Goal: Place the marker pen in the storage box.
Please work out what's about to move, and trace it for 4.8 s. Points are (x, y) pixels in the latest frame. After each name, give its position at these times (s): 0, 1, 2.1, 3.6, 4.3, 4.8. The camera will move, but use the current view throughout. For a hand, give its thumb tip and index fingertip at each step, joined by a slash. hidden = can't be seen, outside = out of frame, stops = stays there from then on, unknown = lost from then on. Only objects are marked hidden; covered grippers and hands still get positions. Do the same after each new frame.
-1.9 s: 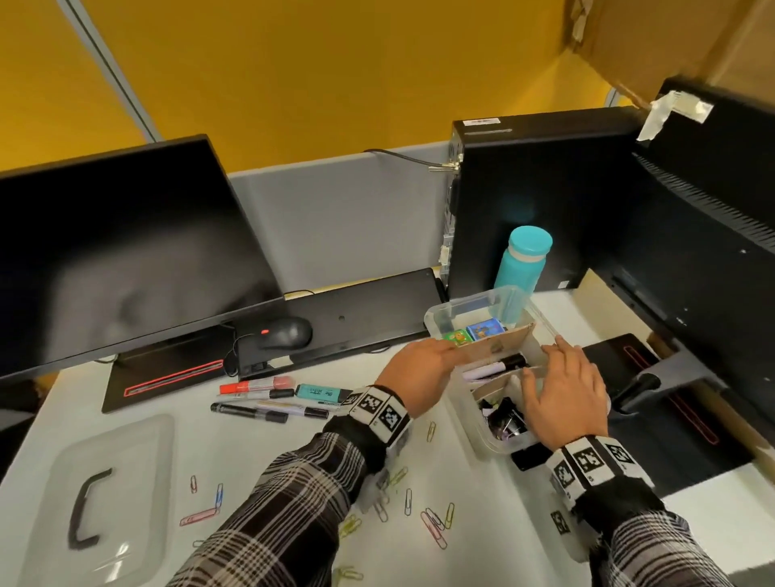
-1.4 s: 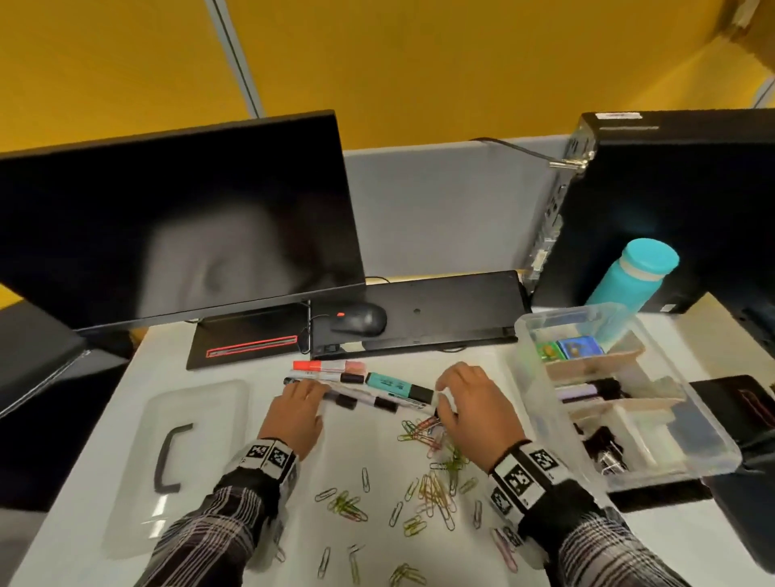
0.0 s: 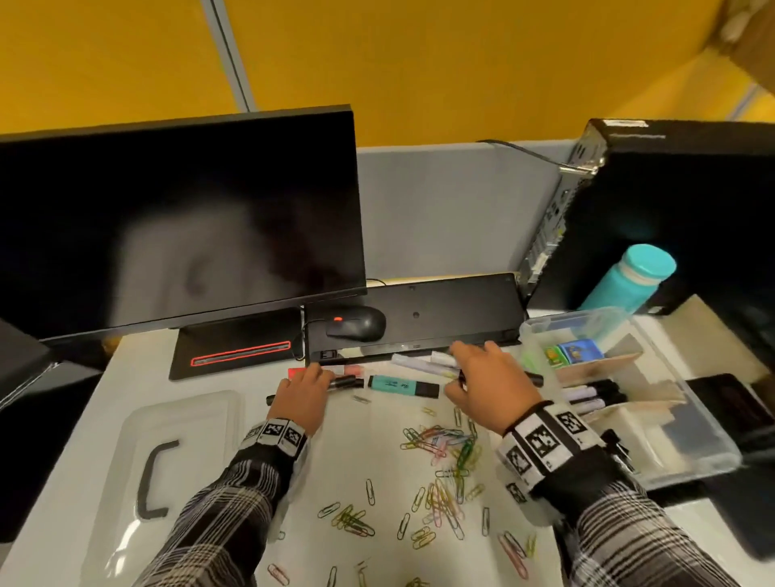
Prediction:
pair of black-capped markers: (329, 385) (334, 416) (608, 382) (628, 386) (596, 391) (596, 391)
white markers with black caps: (446, 366) (591, 374) hidden hidden hidden hidden
left hand: (317, 392)/(333, 367) (326, 422)/(335, 403) (602, 378)/(597, 356) (619, 380)/(615, 357) (329, 398)/(319, 370) (321, 385)/(331, 358)
right hand: (447, 374)/(449, 359) (603, 378)/(583, 354) (655, 411)/(669, 382) (658, 417)/(656, 395) (482, 402)/(467, 383) (417, 410)/(409, 393)

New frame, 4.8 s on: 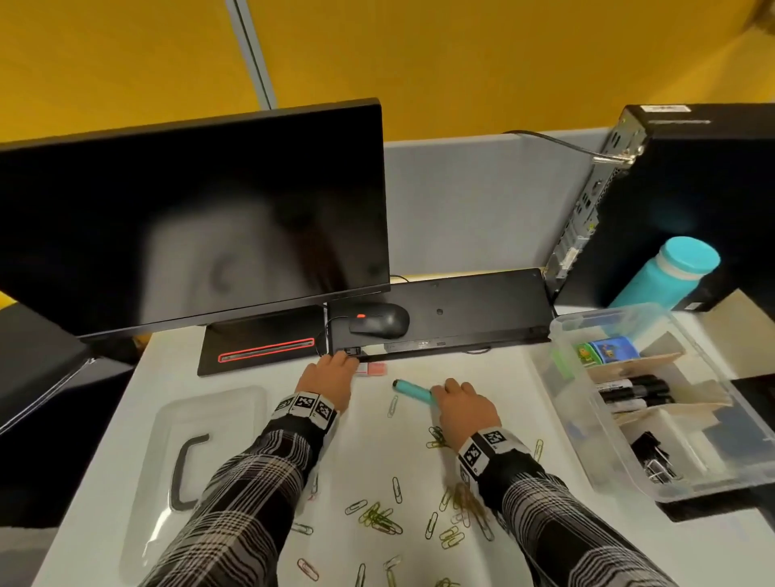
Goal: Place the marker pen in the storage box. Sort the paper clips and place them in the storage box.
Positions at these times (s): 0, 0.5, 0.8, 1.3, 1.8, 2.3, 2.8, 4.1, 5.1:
teal highlighter: (418, 392) (450, 376) (607, 346) hidden hidden hidden (627, 412) stops
red marker: (366, 369) (366, 385) (393, 383) (421, 388) (590, 378) (651, 384) (632, 386) stops
left hand: (347, 382)/(356, 355) (356, 391)/(357, 377) (391, 391)/(385, 377) (418, 396)/(413, 381) (586, 393)/(587, 364) (651, 403)/(648, 364) (440, 464)/(441, 434) (321, 541)/(315, 472) (379, 483)/(388, 416)
right hand: (443, 409)/(435, 391) (471, 383)/(464, 372) (624, 359)/(625, 352) (683, 382)/(658, 374) (697, 415)/(717, 379) (697, 418)/(709, 384) (533, 504)/(532, 472) (483, 498)/(503, 448) (463, 482)/(455, 441)

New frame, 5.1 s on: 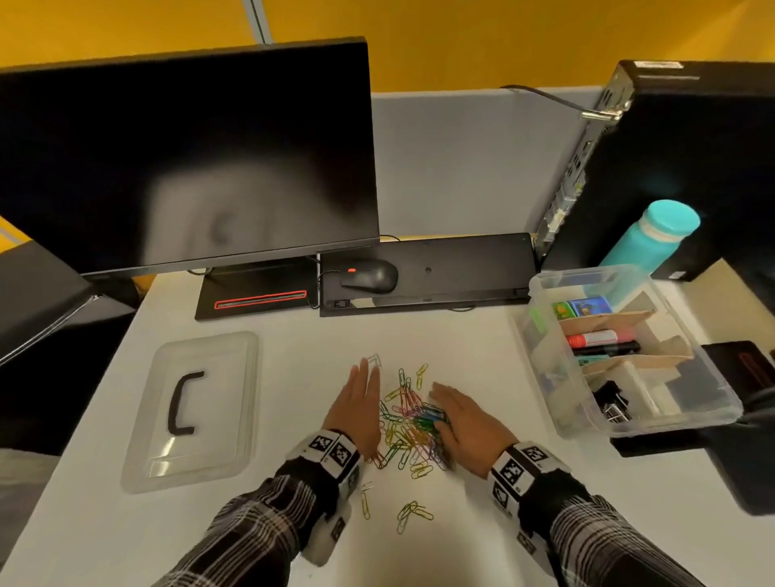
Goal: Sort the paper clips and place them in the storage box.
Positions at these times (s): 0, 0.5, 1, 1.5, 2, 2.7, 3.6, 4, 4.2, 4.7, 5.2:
clear plastic storage box: (624, 353) (624, 353) (624, 353) (624, 353) (624, 353) (624, 353) (552, 352) (526, 349) stops
pile of colored paper clips: (409, 430) (403, 452) (399, 447) (413, 444) (406, 440) (396, 445) (412, 445) (398, 443) (403, 436) stops
left hand: (359, 420)/(371, 361) (384, 433)/(397, 395) (369, 501)/(357, 458) (391, 525)/(375, 434) (388, 388)/(382, 351) (386, 501)/(361, 407) (393, 461)/(371, 395) (401, 501)/(387, 399) (401, 464)/(400, 411) (383, 431)/(388, 422) (373, 422)/(375, 415)
right hand: (436, 420)/(432, 386) (411, 460)/(405, 416) (404, 495)/(435, 407) (424, 490)/(460, 408) (418, 443)/(445, 399) (401, 476)/(424, 408) (486, 398)/(502, 362) (403, 508)/(422, 425) (419, 452)/(416, 411) (442, 449)/(427, 426) (425, 429)/(418, 412)

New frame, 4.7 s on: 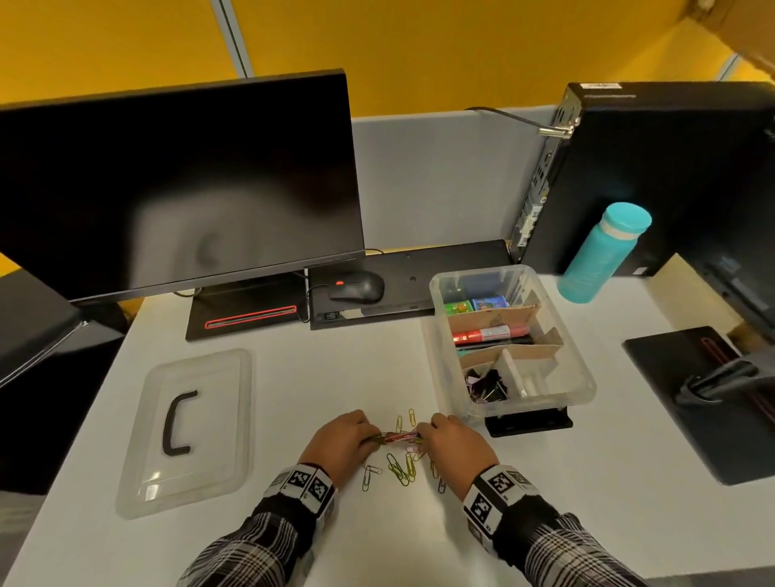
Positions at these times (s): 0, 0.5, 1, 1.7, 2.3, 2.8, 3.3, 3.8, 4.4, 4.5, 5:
pile of colored paper clips: (397, 442) (396, 443) (416, 452) (416, 452) (416, 452) (416, 452) (416, 452) (416, 452) (414, 455) (411, 455) (398, 442)
left hand: (380, 435)/(384, 427) (369, 427)/(371, 421) (379, 422)/(381, 416) (393, 428)/(396, 423) (511, 371)/(512, 364) (555, 357)/(550, 353) (470, 334)/(476, 325) (357, 492)/(360, 431) (389, 494)/(416, 403) (391, 486)/(414, 406) (390, 437)/(399, 427)
right hand: (438, 448)/(422, 427) (420, 426)/(412, 412) (490, 384)/(472, 366) (530, 365)/(526, 357) (572, 370)/(568, 338) (577, 364)/(574, 337) (524, 372)/(522, 335) (425, 493)/(451, 426) (399, 498)/(439, 421) (396, 493)/(435, 422) (414, 456)/(408, 437)

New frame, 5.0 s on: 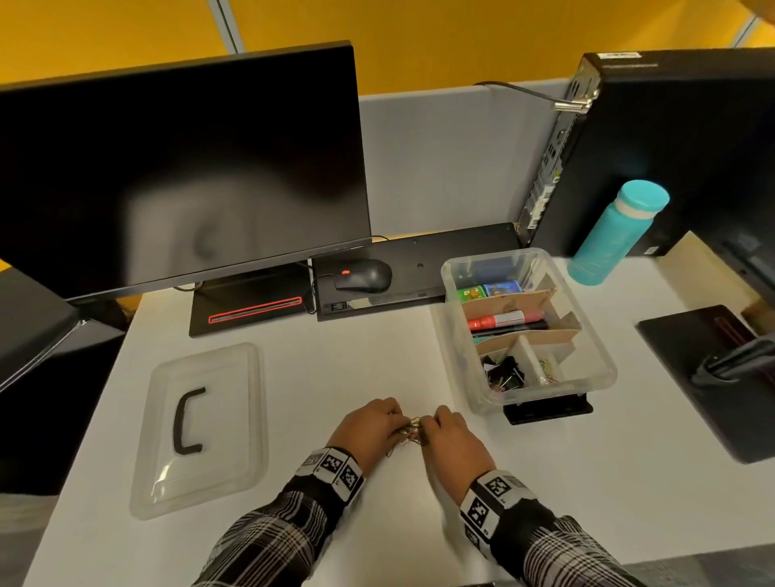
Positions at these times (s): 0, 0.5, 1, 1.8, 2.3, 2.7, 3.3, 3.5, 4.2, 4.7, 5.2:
left hand: (406, 427)/(414, 417) (389, 421)/(388, 417) (387, 420)/(382, 415) (386, 412)/(386, 410) (473, 377)/(473, 368) (574, 343)/(568, 336) (576, 327)/(575, 327) (543, 324)/(545, 322) (402, 462)/(377, 419) (376, 438)/(380, 421) (362, 440)/(363, 431)
right hand: (431, 445)/(423, 426) (457, 501)/(441, 459) (441, 401)/(431, 388) (559, 356)/(552, 347) (599, 360)/(598, 326) (596, 362)/(595, 325) (592, 355)/(595, 321) (558, 353)/(549, 317) (431, 458)/(441, 436) (441, 437)/(439, 431) (442, 435)/(437, 435)

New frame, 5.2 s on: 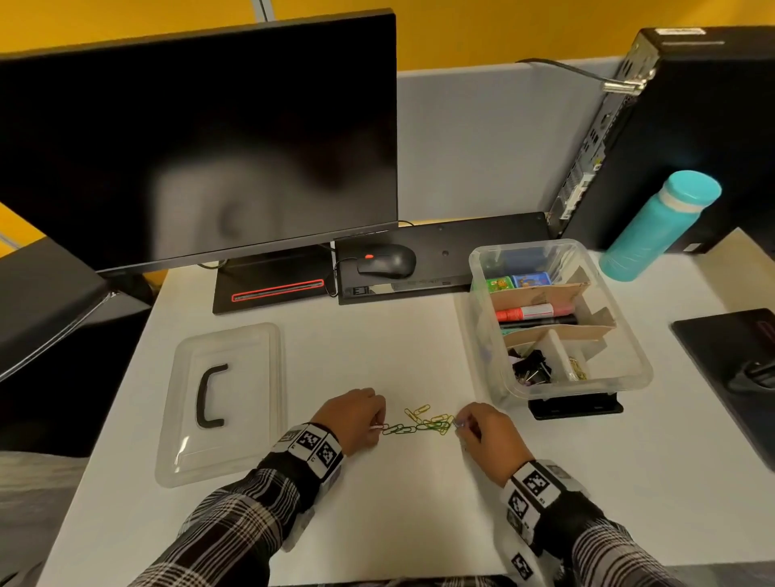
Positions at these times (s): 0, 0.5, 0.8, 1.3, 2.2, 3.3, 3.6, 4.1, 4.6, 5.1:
left hand: (380, 425)/(382, 416) (399, 434)/(400, 418) (400, 425)/(394, 417) (388, 410)/(392, 402) (395, 492)/(382, 462) (388, 389)/(390, 391) (412, 413)/(406, 403) (406, 399)/(401, 406) (406, 383)/(410, 395) (425, 402)/(418, 400)
right hand: (461, 425)/(456, 425) (463, 399)/(464, 417) (433, 436)/(438, 416) (429, 413)/(436, 413) (448, 433)/(448, 413) (441, 402)/(444, 396) (438, 403)/(444, 401) (463, 392)/(473, 403) (453, 416)/(444, 400) (437, 391)/(438, 385)

